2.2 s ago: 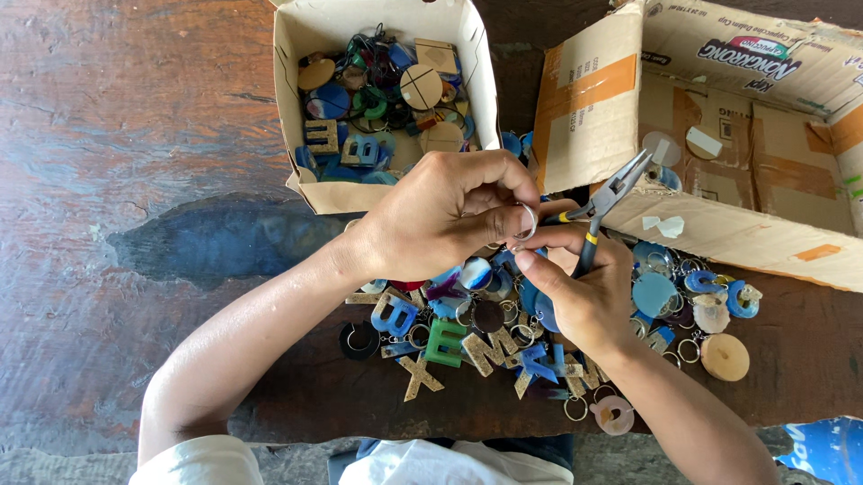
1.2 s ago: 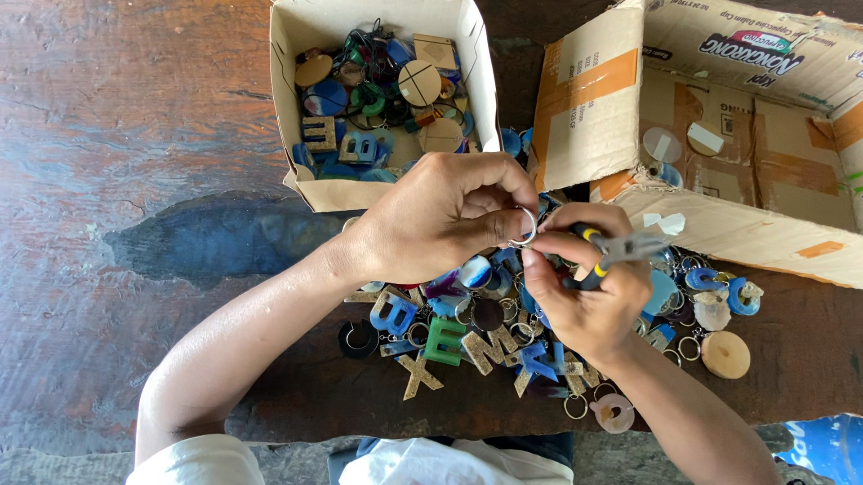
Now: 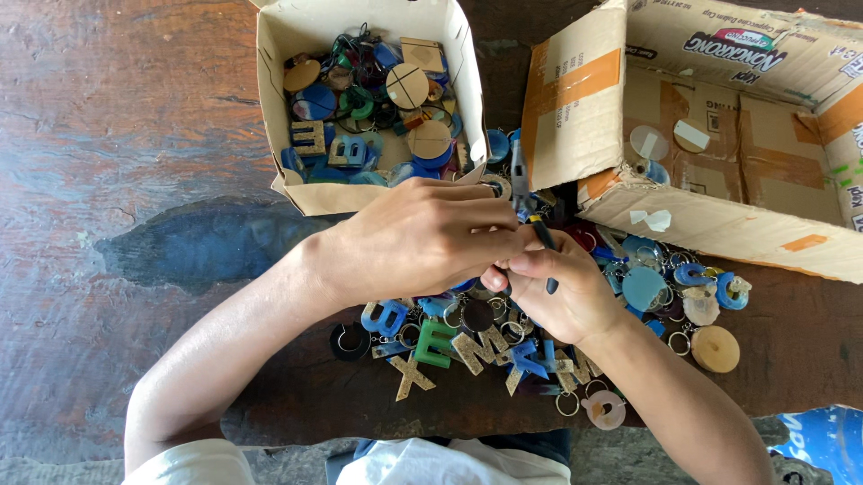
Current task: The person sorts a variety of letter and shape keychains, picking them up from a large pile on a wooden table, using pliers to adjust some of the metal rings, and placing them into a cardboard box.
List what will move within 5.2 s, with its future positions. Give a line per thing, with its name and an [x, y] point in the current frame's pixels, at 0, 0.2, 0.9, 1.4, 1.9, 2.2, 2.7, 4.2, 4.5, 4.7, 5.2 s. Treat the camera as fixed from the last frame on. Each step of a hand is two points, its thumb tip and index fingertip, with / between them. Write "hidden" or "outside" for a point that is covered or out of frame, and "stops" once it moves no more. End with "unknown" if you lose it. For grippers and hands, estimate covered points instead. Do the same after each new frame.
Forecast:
pliers with black and yellow handles: [529, 213] [536, 213] [524, 227] [532, 240] [581, 240] stops
metal key ring with chain: [482, 246] [482, 242] [480, 229] [486, 231] [535, 229] [538, 229] [528, 232] stops
green round letter charm: hidden hidden hidden hidden hidden hidden hidden outside [425, 116] stops
left hand: [519, 256]/[507, 254] [506, 231]/[500, 243] [474, 202]/[482, 201] [483, 216]/[493, 217] [321, 130]/[308, 102] [332, 115]/[313, 97] [364, 132]/[342, 111] [340, 14]/outside [346, 113]/[350, 102] [335, 120]/[338, 123] [356, 93]/[359, 101]
right hand: [513, 265]/[504, 263] [498, 247]/[491, 247] [540, 237]/[536, 252] [551, 235]/[550, 255] [582, 242]/[565, 252] [581, 241]/[560, 254] stops

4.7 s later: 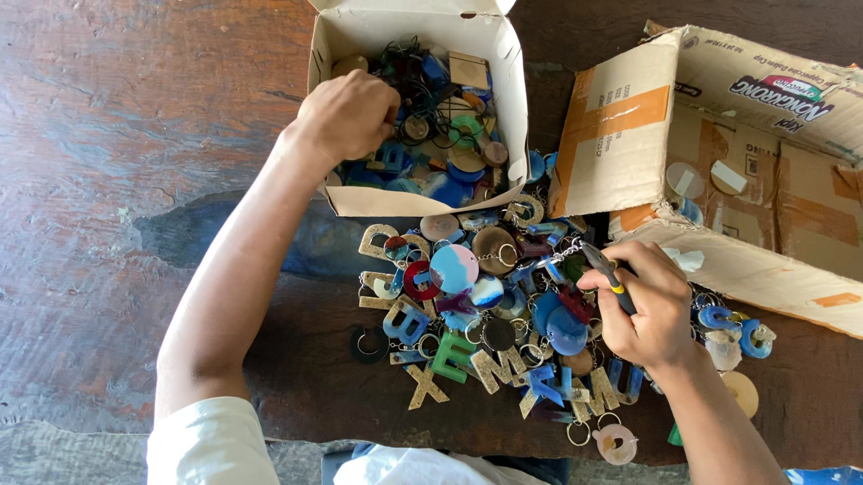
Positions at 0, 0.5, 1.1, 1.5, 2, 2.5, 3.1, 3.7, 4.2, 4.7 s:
metal key ring with chain: [557, 256] [557, 253] [553, 253] [552, 250] [558, 254] [554, 255] [536, 257] [547, 251] stops
metal key ring with chain: hidden [419, 117] [415, 146] [306, 220] [274, 231] stops
tan wooden disc: [349, 67] [349, 67] [349, 67] [349, 67] [349, 67] [349, 67] [348, 69] [346, 70] [369, 52] [407, 128]
left hand: [376, 124]/[379, 127] [404, 102]/[406, 110] [402, 141]/[398, 142] [295, 214]/[293, 221] [258, 216]/[264, 226] [263, 152]/[269, 164] [355, 67]/[362, 66] [337, 53]/[353, 55] [366, 47]/[376, 36] [357, 147]/[342, 127]

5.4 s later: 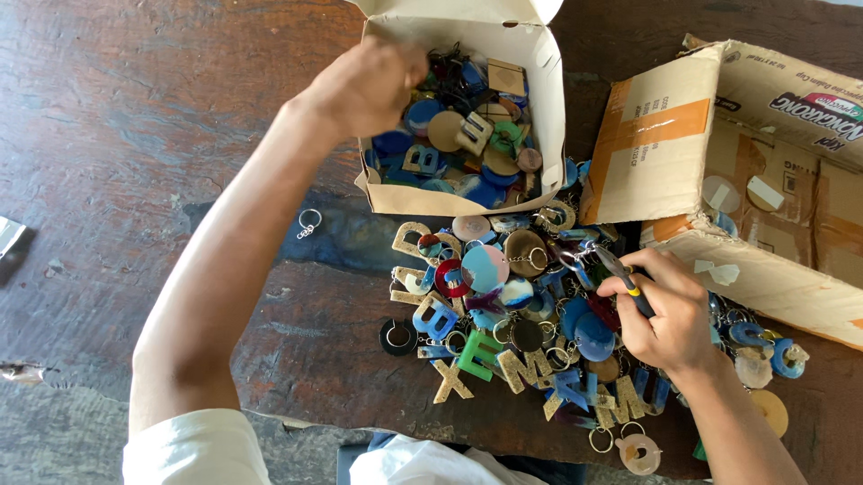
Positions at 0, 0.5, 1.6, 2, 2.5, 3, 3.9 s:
blue and white resin disc: [423, 116] [424, 94] [434, 109] stops
left hand: [393, 93]/[420, 83] [418, 102]/[419, 96] [385, 110]/[394, 108] [390, 108]/[392, 108] [295, 235]/[283, 248] [372, 119]/[381, 124] [375, 161]/[371, 153]

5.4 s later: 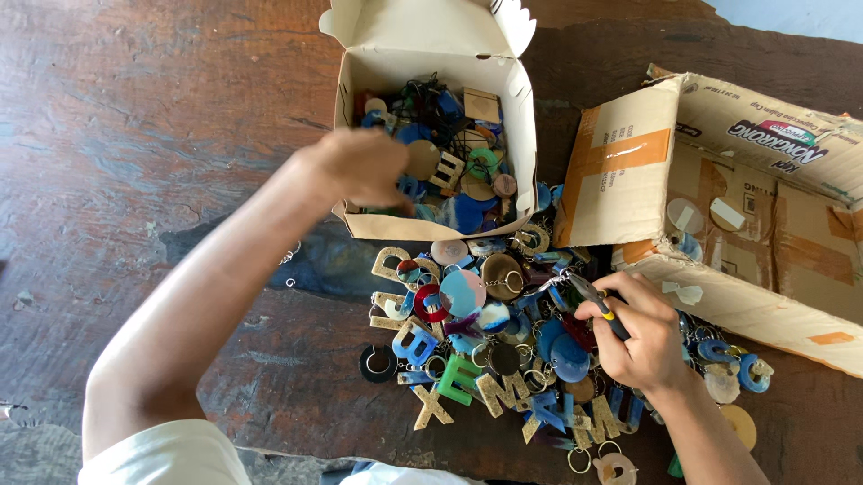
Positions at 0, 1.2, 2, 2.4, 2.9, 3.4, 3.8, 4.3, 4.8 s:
cream surfboard-shaped charm: hidden hidden hidden hidden hidden hidden [416, 225] [416, 225] [413, 159]
left hand: [414, 204]/[391, 176] [414, 164]/[395, 125] [423, 201]/[401, 178] [420, 144]/[415, 113] [417, 229]/[410, 214] [407, 157]/[401, 122] [390, 219]/[388, 215] [394, 219]/[390, 216] [407, 172]/[401, 166]

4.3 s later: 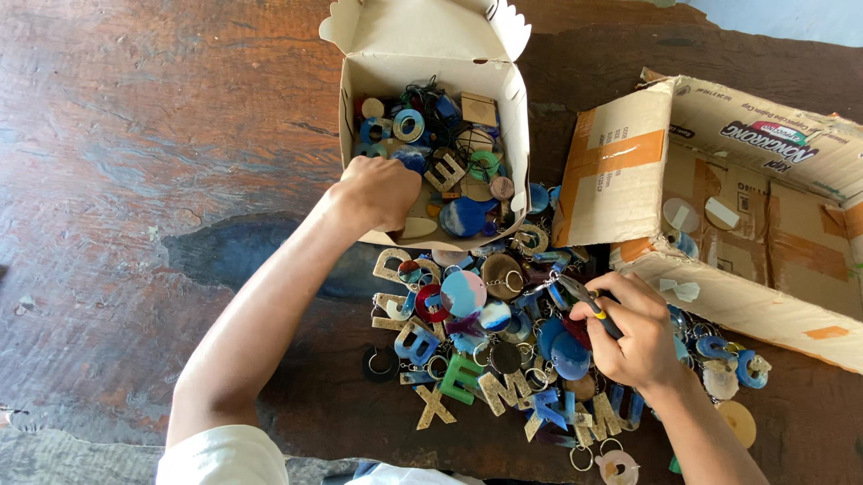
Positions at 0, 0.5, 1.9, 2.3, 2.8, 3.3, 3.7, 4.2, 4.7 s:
metal key ring with chain: hidden hidden [462, 228] [462, 228] [441, 220] [419, 212] [402, 206] [281, 299] [257, 289]
cream surfboard-shaped charm: [417, 228] [412, 161] [383, 135] stops
left hand: [394, 221]/[389, 218] [407, 174]/[401, 168] [462, 279]/[464, 264] [455, 295]/[467, 275] [456, 245]/[460, 239] [459, 233]/[458, 234] [394, 192]/[394, 185] [283, 287]/[274, 309] [299, 240]/[294, 235]

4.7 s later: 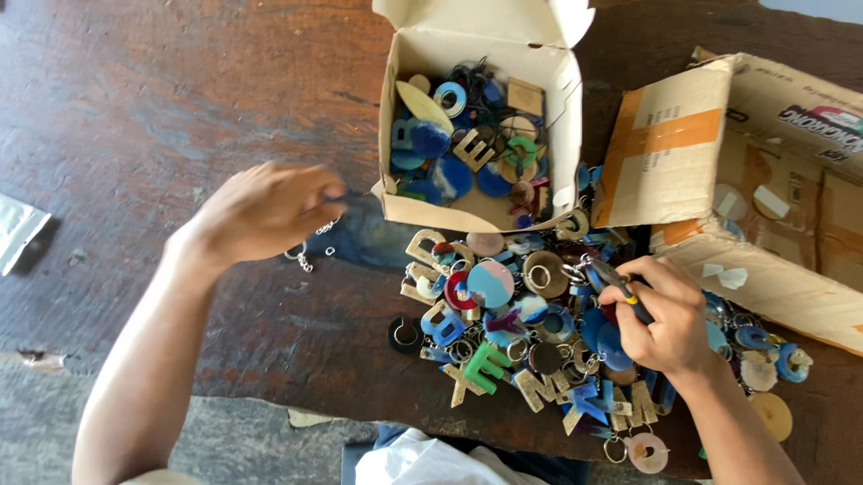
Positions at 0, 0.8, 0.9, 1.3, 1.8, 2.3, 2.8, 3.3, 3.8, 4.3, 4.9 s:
left hand: [340, 206]/[334, 202] [491, 182]/[533, 165] [495, 185]/[534, 172] [505, 188]/[514, 194] [525, 175]/[525, 184] [529, 178]/[526, 188] [521, 177]/[525, 181] [477, 175]/[483, 181] [295, 286]/[304, 279] [304, 280]/[305, 271] [503, 174]/[512, 182]

